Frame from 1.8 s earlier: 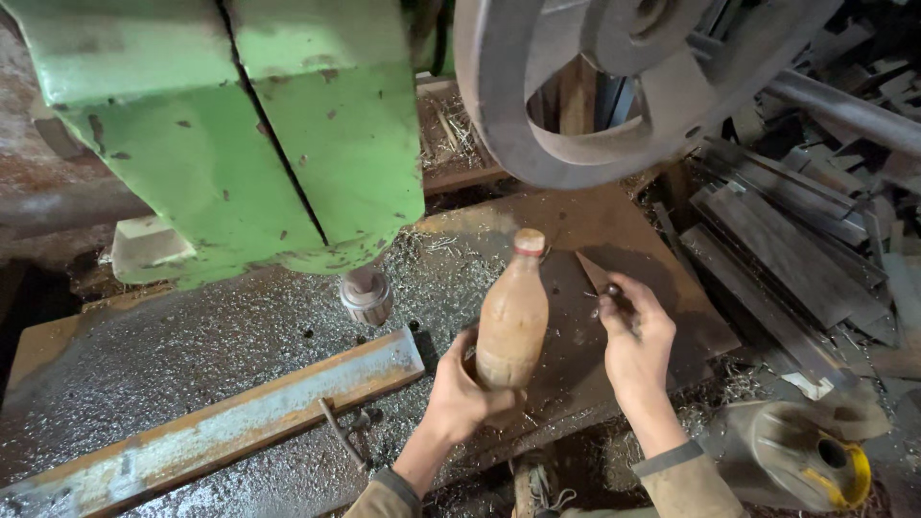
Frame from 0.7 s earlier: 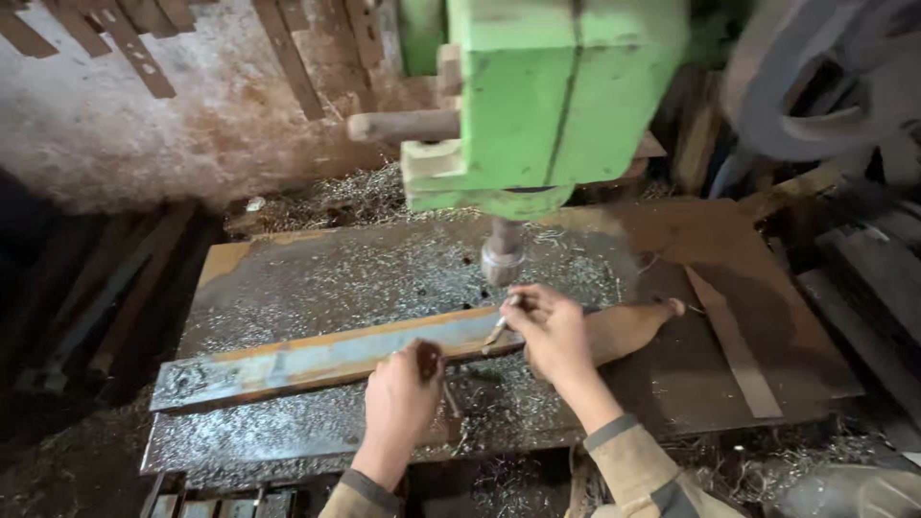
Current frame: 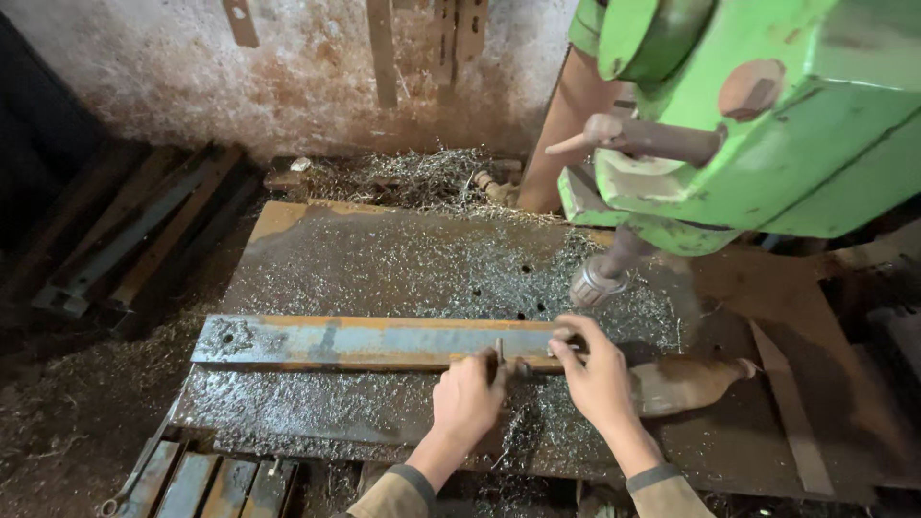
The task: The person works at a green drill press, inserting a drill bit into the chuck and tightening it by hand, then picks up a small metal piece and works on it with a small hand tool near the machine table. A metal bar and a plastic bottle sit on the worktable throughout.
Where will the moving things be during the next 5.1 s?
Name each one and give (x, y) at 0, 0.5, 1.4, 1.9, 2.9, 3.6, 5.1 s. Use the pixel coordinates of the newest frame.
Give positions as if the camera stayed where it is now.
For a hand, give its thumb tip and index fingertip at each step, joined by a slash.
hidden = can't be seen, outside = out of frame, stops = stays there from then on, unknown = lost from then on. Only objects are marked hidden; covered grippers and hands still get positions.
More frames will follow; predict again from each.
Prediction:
steel drill bit: (561, 338) (576, 327) (570, 328) (567, 341) (558, 349) hidden (549, 331)
T-handled chuck key: (502, 366) hidden hidden hidden hidden hidden (482, 391)
left hand: (508, 366)/(494, 367) (511, 356)/(519, 331) (523, 347)/(522, 336) (532, 346)/(536, 329) (514, 372)/(534, 343) (519, 336)/(522, 323) (553, 320)/(548, 298)
right hand: (555, 343)/(561, 321) (581, 333)/(584, 314) (577, 330)/(581, 314) (582, 358)/(577, 340) (576, 363)/(574, 339) (580, 340)/(581, 330) (548, 318)/(549, 300)

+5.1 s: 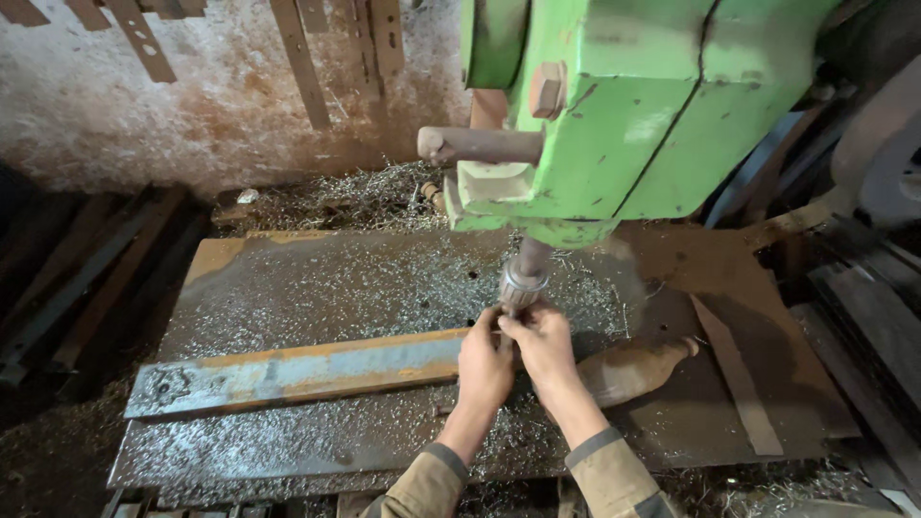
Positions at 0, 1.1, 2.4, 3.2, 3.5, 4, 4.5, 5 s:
drill chuck: (521, 285) (524, 285) (528, 284) (530, 280) (528, 280) (533, 280) (528, 298) (525, 312)
left hand: (508, 326)/(501, 305) (514, 317)/(507, 310) (518, 315)/(510, 310) (521, 312)/(514, 304) (516, 319)/(511, 304) (516, 321)/(514, 312) (516, 329)/(515, 319) (509, 333)/(508, 315)
right hand: (503, 325)/(502, 308) (555, 333)/(557, 285) (567, 330)/(573, 284) (514, 297)/(533, 268) (504, 297)/(528, 260) (504, 300)/(512, 276) (599, 263)/(610, 244) (579, 271)/(560, 254)

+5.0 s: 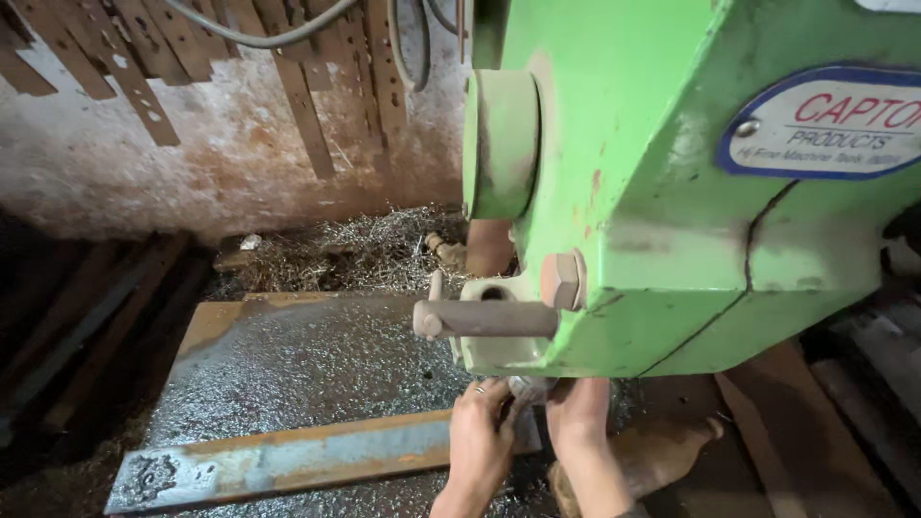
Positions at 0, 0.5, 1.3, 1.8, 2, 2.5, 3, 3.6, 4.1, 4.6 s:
drill chuck: (530, 387) (535, 375) (549, 362) (544, 364) (543, 366) stops
left hand: (513, 409)/(511, 389) (518, 405)/(518, 389) (531, 399)/(523, 383) (525, 398)/(526, 388) (522, 400)/(523, 390) (522, 401)/(520, 390) (525, 401)/(524, 389) (528, 408)/(523, 395) (522, 399)/(518, 384) (520, 404)/(516, 385)
right hand: (587, 347)/(566, 324) (534, 403)/(608, 333) (566, 382)/(609, 334) (504, 377)/(516, 356) (515, 376)/(523, 357) (501, 394)/(506, 367) (509, 365)/(521, 355) (510, 345)/(545, 341) (507, 394)/(506, 365) (523, 404)/(517, 364)

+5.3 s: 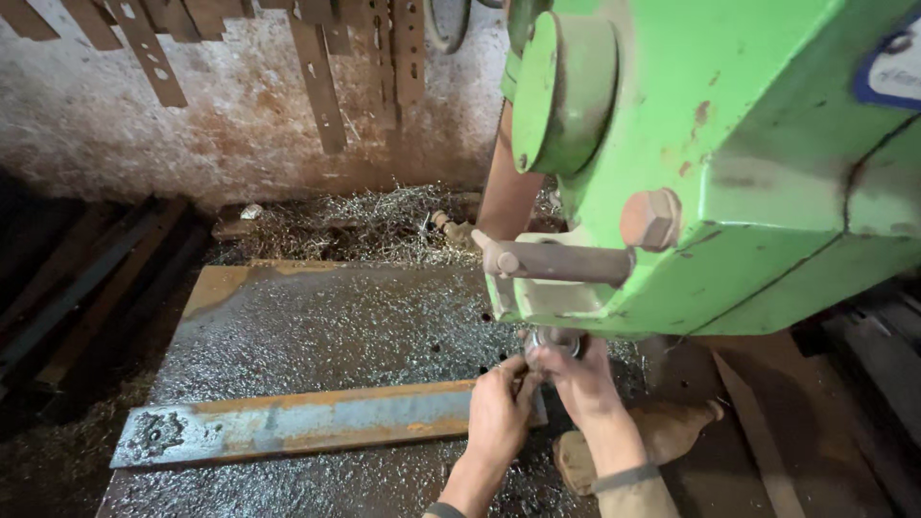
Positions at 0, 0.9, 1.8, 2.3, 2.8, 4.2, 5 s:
steel drill bit: (521, 381) (488, 367) (499, 370) (493, 369) (500, 371) (506, 379) hidden
left hand: (535, 378)/(531, 375) (491, 365)/(493, 353) (504, 371)/(506, 365) (505, 370)/(506, 364) (508, 372)/(509, 364) (519, 380)/(517, 369) (561, 391)/(531, 314)
right hand: (544, 353)/(558, 308) (515, 333)/(540, 325) (505, 360)/(516, 339) (504, 329)/(587, 301) (513, 334)/(529, 325) (518, 369)/(524, 337) (605, 352)/(586, 328)

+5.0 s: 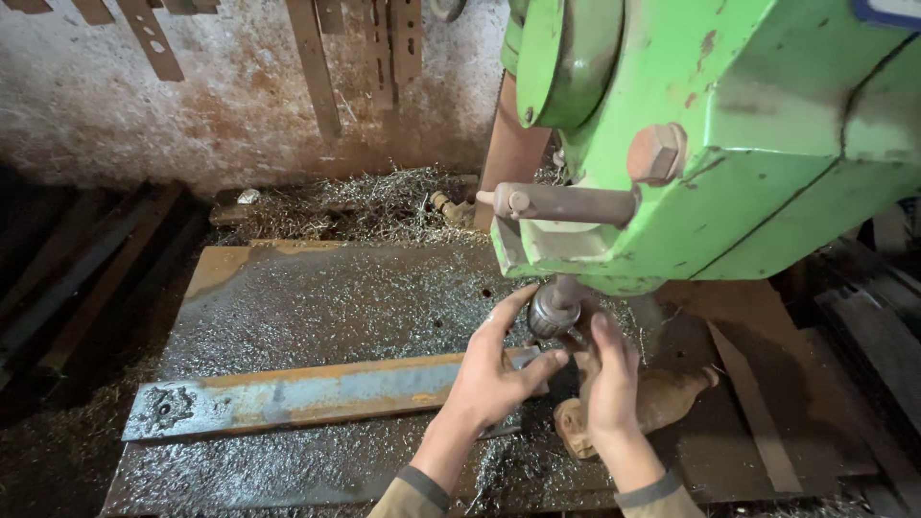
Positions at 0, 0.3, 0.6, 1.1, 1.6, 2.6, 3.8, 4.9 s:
left hand: (563, 357)/(532, 284) (562, 354)/(540, 280) (538, 357)/(524, 289) (537, 356)/(515, 297) (529, 374)/(513, 316) (506, 351)/(522, 340) (504, 345)/(512, 340) (503, 346)/(502, 333)
right hand: (605, 321)/(585, 299) (588, 358)/(583, 321) (562, 367)/(572, 312) (524, 340)/(569, 291) (543, 314)/(553, 278) (533, 345)/(532, 330) (519, 346)/(514, 341) (518, 343)/(520, 335)

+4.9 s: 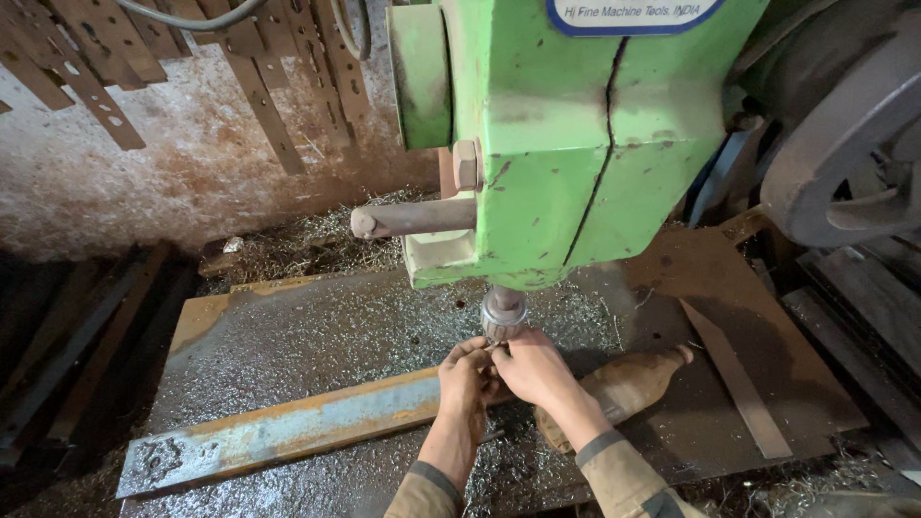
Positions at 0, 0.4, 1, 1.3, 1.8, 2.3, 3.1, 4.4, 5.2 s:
right hand: (496, 349)/(499, 340) (495, 351)/(500, 337) (504, 351)/(504, 335) (507, 361)/(492, 353) (502, 349)/(500, 348) (507, 345)/(502, 350) (515, 343)/(506, 344) stops

